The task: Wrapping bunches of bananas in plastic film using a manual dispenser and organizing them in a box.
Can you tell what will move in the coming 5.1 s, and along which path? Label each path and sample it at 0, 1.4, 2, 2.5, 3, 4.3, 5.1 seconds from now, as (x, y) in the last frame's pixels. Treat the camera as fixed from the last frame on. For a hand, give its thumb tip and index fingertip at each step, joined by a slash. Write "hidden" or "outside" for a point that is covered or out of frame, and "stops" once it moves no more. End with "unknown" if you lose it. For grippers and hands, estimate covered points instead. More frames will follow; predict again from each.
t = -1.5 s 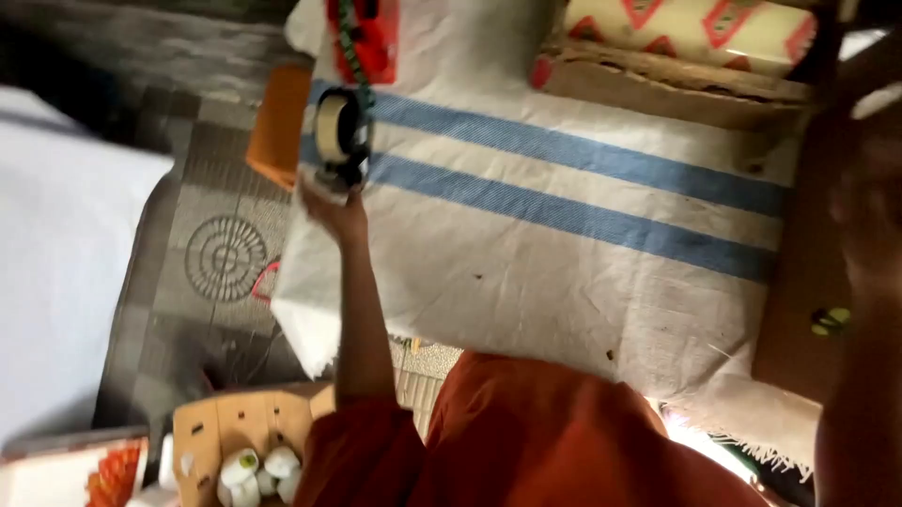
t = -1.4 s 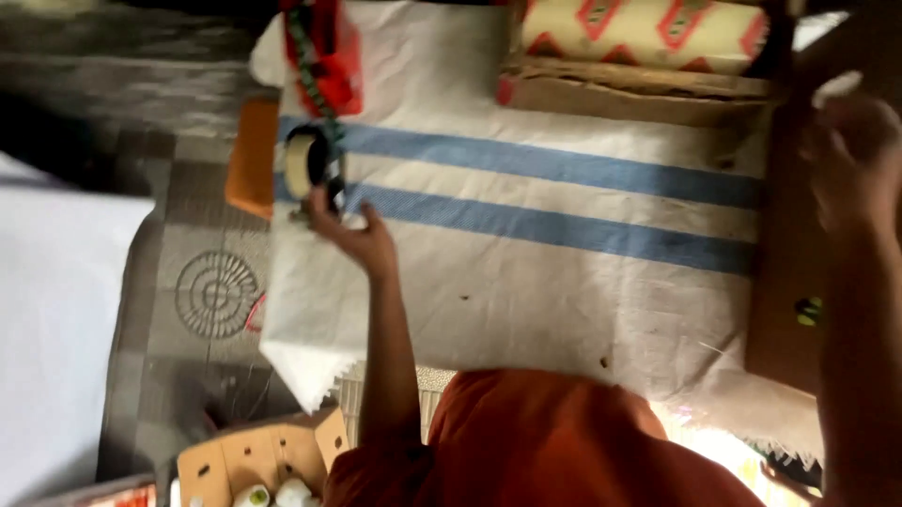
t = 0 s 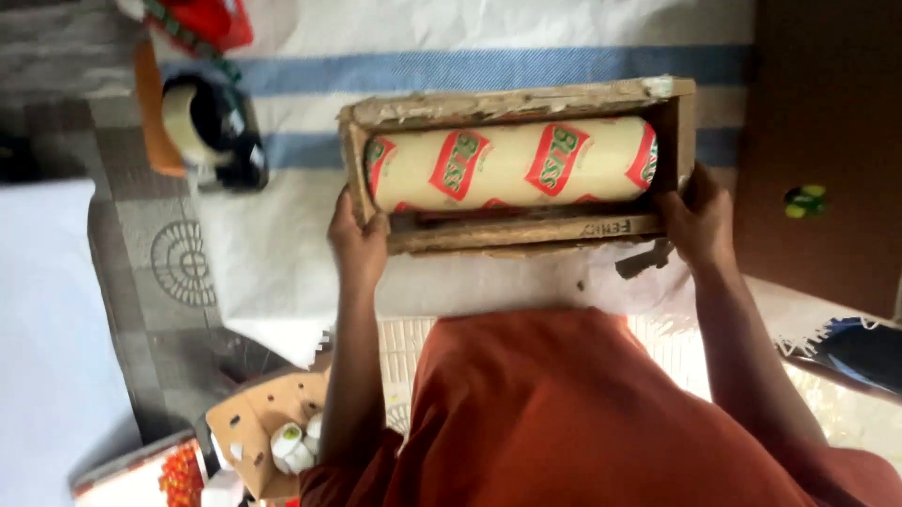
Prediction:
left hand: (378, 212)/(353, 181) (414, 196)/(391, 166) (430, 214)/(407, 159) (433, 214)/(407, 165) (455, 227)/(428, 215) (429, 210)/(385, 185) (405, 195)/(389, 170)
right hand: (669, 192)/(680, 195) (657, 127)/(661, 121) (407, 272)/(419, 230) (474, 246)/(513, 226) (486, 256)/(494, 228) (742, 184)/(730, 173) (637, 159)/(651, 134)

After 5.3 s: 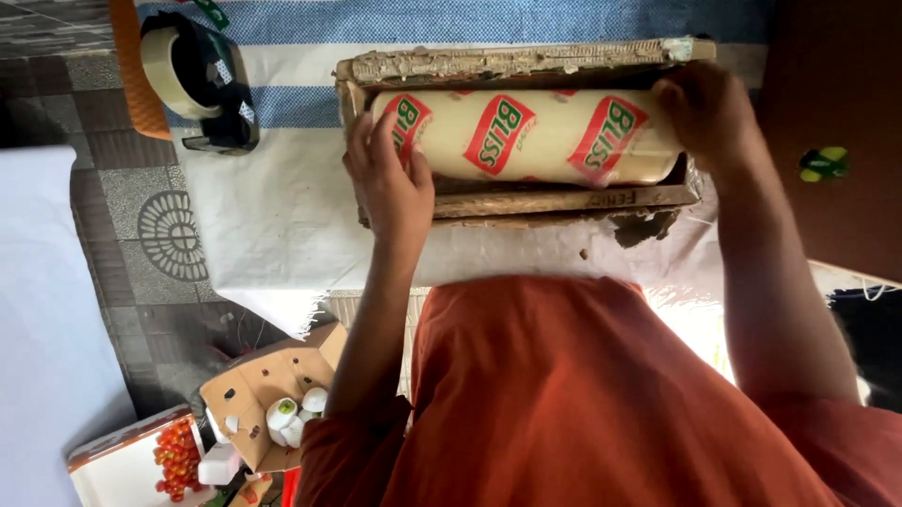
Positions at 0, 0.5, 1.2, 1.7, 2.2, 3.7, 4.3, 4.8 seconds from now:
left hand: (415, 148)/(398, 117) (585, 171)/(591, 159) (552, 149)/(551, 148) (400, 127)/(371, 110) (499, 201)/(506, 91) (508, 160)/(511, 112) (599, 152)/(593, 155) (603, 150)/(600, 155)
right hand: (664, 90)/(657, 117) (672, 93)/(686, 82) (657, 126)/(669, 93) (638, 182)/(654, 147) (663, 164)/(672, 162) (645, 138)/(651, 113) (663, 150)/(662, 120) (670, 158)/(671, 126)

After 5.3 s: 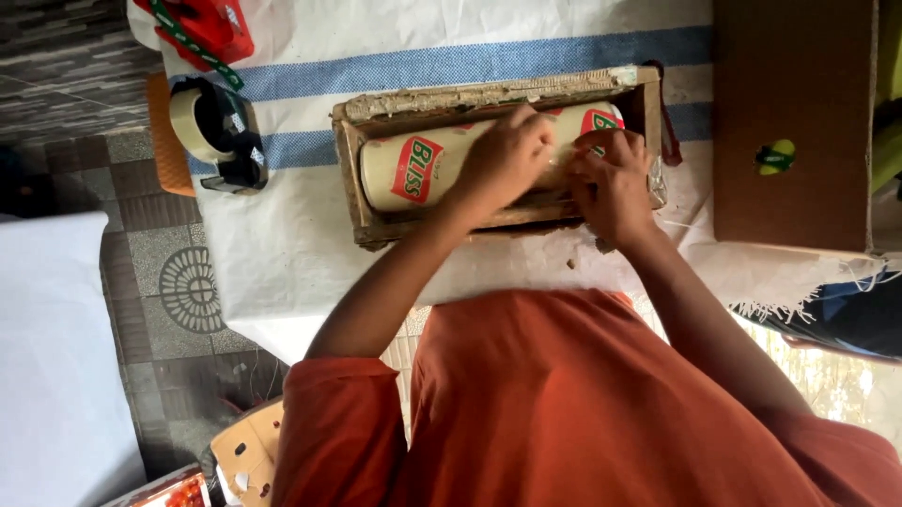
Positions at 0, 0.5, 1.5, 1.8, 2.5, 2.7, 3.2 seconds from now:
left hand: (546, 151)/(545, 144) (547, 169)/(541, 166) (435, 128)/(429, 138) (438, 139)/(432, 144) (400, 155)/(394, 157) (397, 162)/(393, 163) (376, 160)/(373, 158)
right hand: (572, 177)/(576, 173) (605, 152)/(598, 151) (630, 106)/(617, 109) (557, 127)/(553, 115) (616, 110)/(594, 110) (559, 150)/(551, 123) (598, 134)/(586, 143)

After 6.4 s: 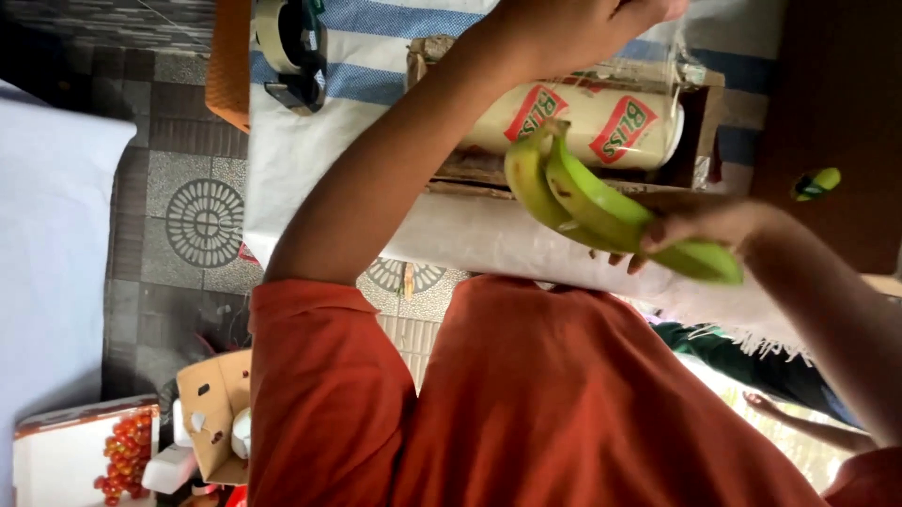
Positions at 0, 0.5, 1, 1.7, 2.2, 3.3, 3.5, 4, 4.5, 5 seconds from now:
bunch of two green bananas: (603, 208) (586, 178) (602, 173) (581, 203) (571, 189) (566, 170) (569, 169) (565, 174) (564, 166) (553, 143)
right hand: (642, 253)/(603, 215) (653, 155)/(580, 186) (631, 205)/(637, 188) (656, 184)/(609, 171) (630, 156)/(595, 167) (625, 160)/(592, 156) (630, 163)/(595, 159) (627, 171)/(594, 159) (617, 202)/(611, 167) (679, 129)/(590, 146)

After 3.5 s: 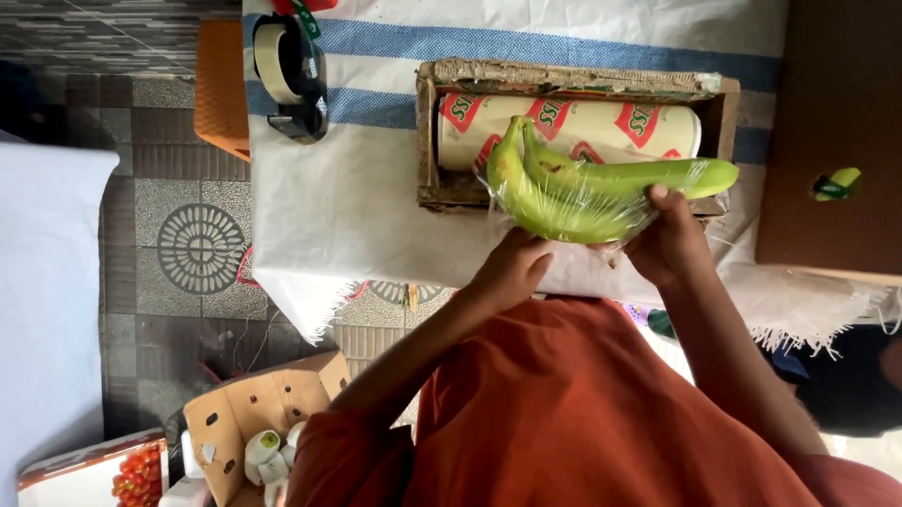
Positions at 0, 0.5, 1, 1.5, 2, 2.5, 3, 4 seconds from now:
bunch of two green bananas: (592, 190) (590, 197) (584, 185) (581, 170) (578, 159) (577, 177) (571, 171) (546, 198)
left hand: (550, 258)/(562, 242) (522, 202)/(523, 209) (527, 199)/(507, 168) (540, 183)/(530, 134) (532, 168)/(518, 127) (523, 196)/(500, 157) (506, 216)/(489, 155) (493, 219)/(510, 179)
right hand: (657, 182)/(617, 178) (653, 190)/(617, 178) (647, 222)/(632, 184) (715, 152)/(617, 169) (695, 174)/(633, 163) (672, 206)/(629, 162) (666, 170)/(621, 169) (644, 148)/(588, 147)

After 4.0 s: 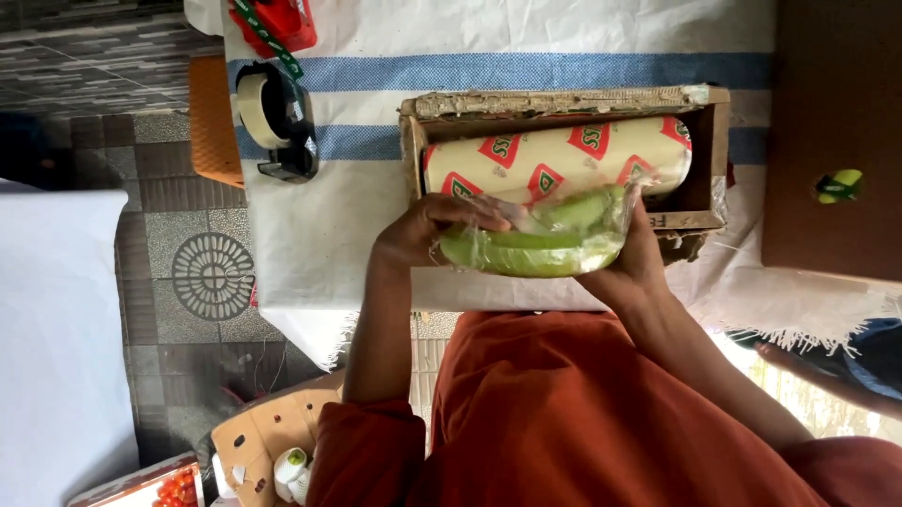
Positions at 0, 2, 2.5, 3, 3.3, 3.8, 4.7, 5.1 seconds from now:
bunch of two green bananas: (538, 237) (544, 290) (537, 288) (534, 280) (534, 289) (530, 277) (524, 349) (526, 320)
dark red utility knife: hidden hidden hidden (733, 224) (690, 230) (517, 256) (867, 202) (789, 182)
left hand: (486, 266)/(499, 225) (486, 319)/(496, 279) (484, 312)/(491, 282) (484, 305)/(490, 277) (485, 308)/(490, 293) (481, 294)/(491, 267) (485, 375)/(476, 328) (471, 345)/(473, 298)
right hand: (636, 176)/(578, 178) (744, 74)/(757, 70) (790, 187)/(801, 151) (759, 267)/(717, 214) (731, 265)/(708, 261) (552, 241)/(537, 229) (879, 214)/(886, 246) (776, 185)/(757, 202)

